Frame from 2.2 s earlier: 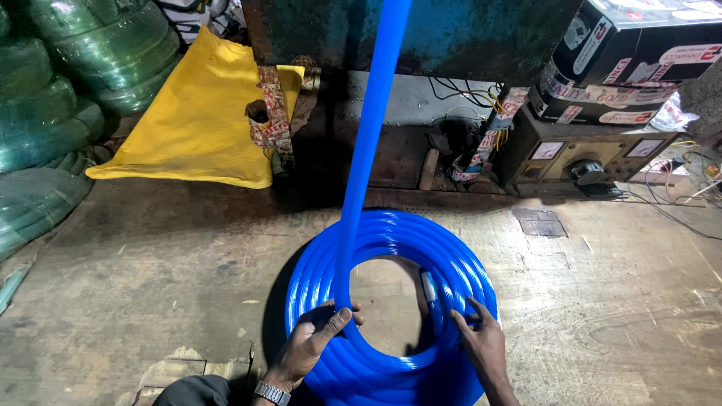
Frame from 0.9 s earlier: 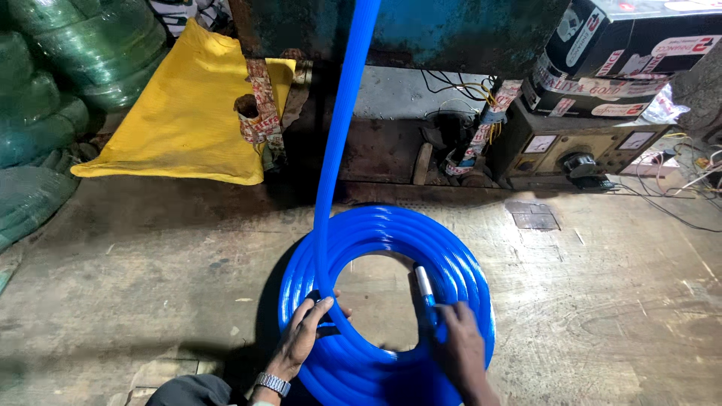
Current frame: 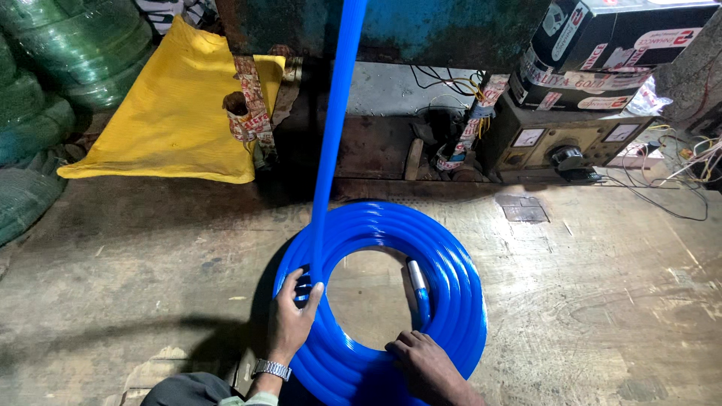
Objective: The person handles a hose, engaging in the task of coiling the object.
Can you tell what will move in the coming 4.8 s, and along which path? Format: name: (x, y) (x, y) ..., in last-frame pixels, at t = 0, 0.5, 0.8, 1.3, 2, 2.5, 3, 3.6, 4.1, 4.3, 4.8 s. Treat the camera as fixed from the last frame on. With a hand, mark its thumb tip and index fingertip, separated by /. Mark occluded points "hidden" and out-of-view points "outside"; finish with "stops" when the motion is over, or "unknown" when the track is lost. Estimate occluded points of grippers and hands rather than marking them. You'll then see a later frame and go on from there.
blue hose: (376, 226) (374, 225) (373, 226) (372, 226) (368, 221) (358, 220) (365, 223) stops
left hand: (320, 287)/(305, 270) (322, 287)/(308, 269) (327, 284)/(311, 262) (328, 288)/(316, 267) (325, 289)/(319, 262) (323, 290)/(324, 270) stops
right hand: (395, 363)/(385, 349) (383, 362)/(381, 343) (379, 361)/(371, 348) (364, 367)/(365, 343) (354, 261)/(350, 247) (353, 80)/(369, 43) (423, 166)/(431, 154) (435, 201)/(444, 196) (438, 224)/(448, 219) (437, 229)/(449, 226) (439, 237)/(451, 235)

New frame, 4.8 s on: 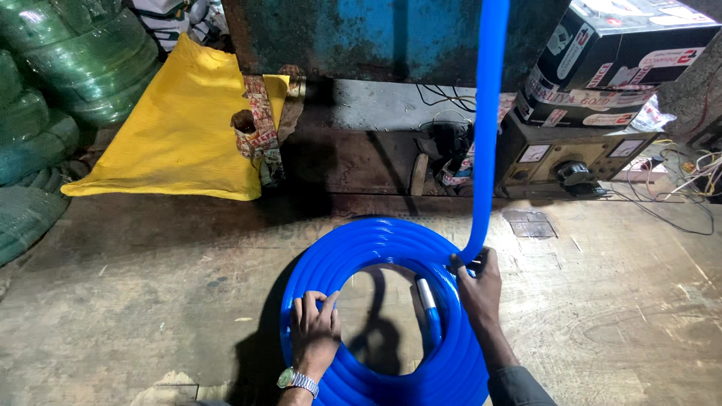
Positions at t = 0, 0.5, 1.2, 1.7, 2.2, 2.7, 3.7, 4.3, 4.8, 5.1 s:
blue hose: (381, 239) (385, 240) (390, 242) (391, 243) (391, 242) (396, 243) (396, 247) stops
left hand: (334, 314)/(338, 294) (313, 304)/(321, 284) (371, 350)/(361, 354) (362, 351)/(355, 362) (402, 382)/(396, 370) (367, 340)/(358, 351) (519, 334)/(479, 288) (469, 363)/(483, 343) (404, 348)/(402, 360) (419, 357)/(419, 372)
right hand: (454, 255)/(465, 253) (452, 262)/(467, 259) (478, 269)/(482, 257) (473, 289)/(483, 282) (472, 302)/(480, 293) (475, 307)/(483, 290) (468, 325)/(470, 315) (476, 329)/(470, 308) (458, 328)/(461, 316) (464, 330)/(466, 312)

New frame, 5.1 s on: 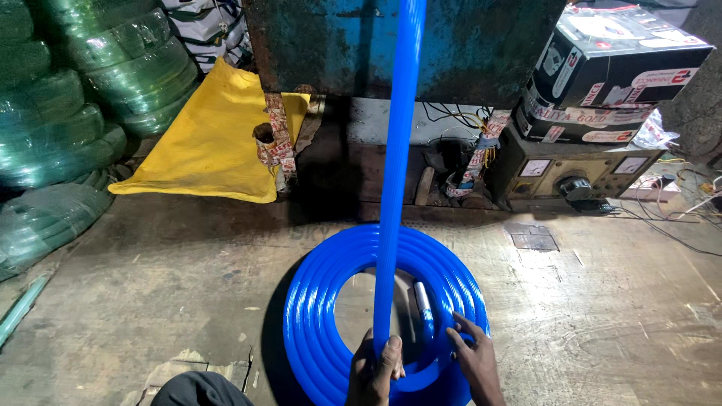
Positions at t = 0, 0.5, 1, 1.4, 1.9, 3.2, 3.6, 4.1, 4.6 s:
left hand: (396, 339)/(397, 354) (388, 342)/(396, 360) (354, 308)/(359, 303) (327, 296)/(330, 290) (314, 296)/(328, 294) (318, 280)/(323, 279) (320, 287)/(311, 274) (325, 291)/(318, 273) (330, 291)/(322, 275)
right hand: (449, 325)/(454, 311) (449, 327)/(453, 317) (447, 325)/(455, 313) (441, 327)/(450, 315) (441, 327)/(449, 315) (437, 329)/(450, 315) (369, 387)/(370, 358) (371, 381)/(371, 359) (383, 372)/(392, 364)

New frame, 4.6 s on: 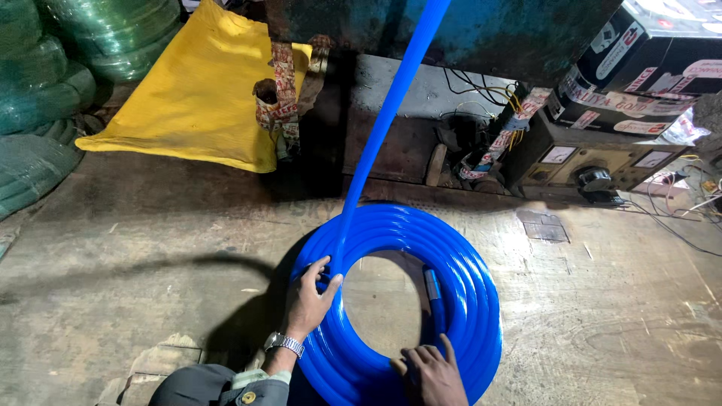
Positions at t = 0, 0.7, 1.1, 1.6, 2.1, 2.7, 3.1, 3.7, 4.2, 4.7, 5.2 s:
blue hose: (390, 227) (385, 226) (378, 228) (376, 224) (380, 226) (394, 227) stops
left hand: (339, 277)/(329, 258) (339, 278)/(333, 254) (337, 278)/(333, 256) (337, 278)/(335, 257) (337, 278)/(340, 261) (338, 278)/(341, 264) (339, 278)/(342, 263) (339, 280)/(344, 265) (339, 280)/(344, 264) (339, 279)/(343, 263) (331, 273)/(335, 259)
right hand: (392, 363)/(400, 354) (332, 336)/(345, 308) (373, 176)/(387, 154) (404, 75)/(417, 43) (487, 161)/(505, 152) (512, 217)/(528, 212) (510, 236)/(525, 220) (490, 259)/(509, 251) (484, 268)/(506, 260) (481, 280)/(500, 272) (484, 289)/(501, 280)

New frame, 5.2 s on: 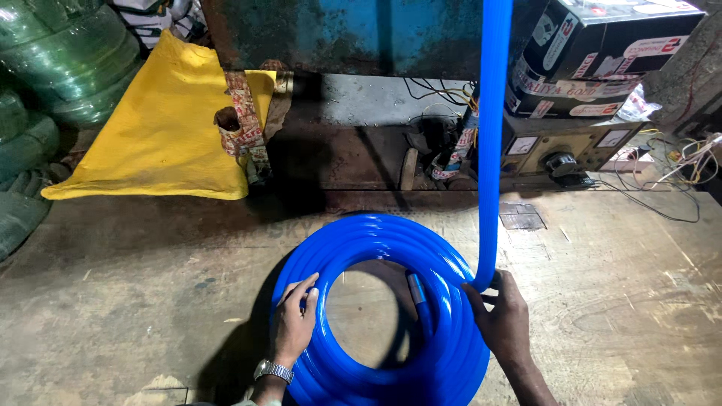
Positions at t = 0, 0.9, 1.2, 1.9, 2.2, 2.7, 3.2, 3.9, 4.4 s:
blue hose: (375, 237) (379, 236) (379, 238) (379, 240) (382, 240) (388, 244) (395, 248) (406, 251) (395, 247)
left hand: (313, 291)/(317, 275) (323, 299)/(324, 278) (315, 298)/(316, 278) (326, 320)/(321, 294) (325, 320)/(319, 295) (341, 332)/(343, 317) (465, 369)/(439, 314) (443, 359)/(434, 341) (390, 361)/(400, 354)
right hand: (463, 286)/(479, 275) (463, 307)/(480, 297) (468, 313)/(475, 299) (481, 346)/(491, 313) (475, 351)/(482, 323) (469, 361)/(458, 339) (476, 368)/(456, 346) (477, 360)/(459, 344) (456, 341)/(470, 329)

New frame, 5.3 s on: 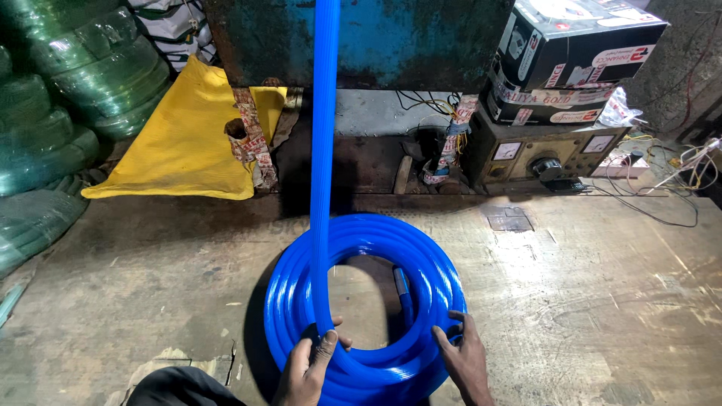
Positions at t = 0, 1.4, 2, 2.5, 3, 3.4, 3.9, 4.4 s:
blue hose: (364, 235) (362, 235) (353, 237) stops
left hand: (331, 333)/(347, 342) (301, 307)/(307, 305) (293, 308)/(303, 310) (293, 306)/(292, 315) (294, 308)/(294, 311) (298, 302)/(286, 281) (306, 302)/(292, 277) (302, 295)/(296, 278)
right hand: (435, 324)/(449, 313) (424, 336)/(436, 309) (418, 335)/(434, 309) (404, 346)/(411, 322) (367, 379)/(360, 368) (374, 380)/(361, 365) (375, 381)/(354, 363) (355, 347)/(351, 337)

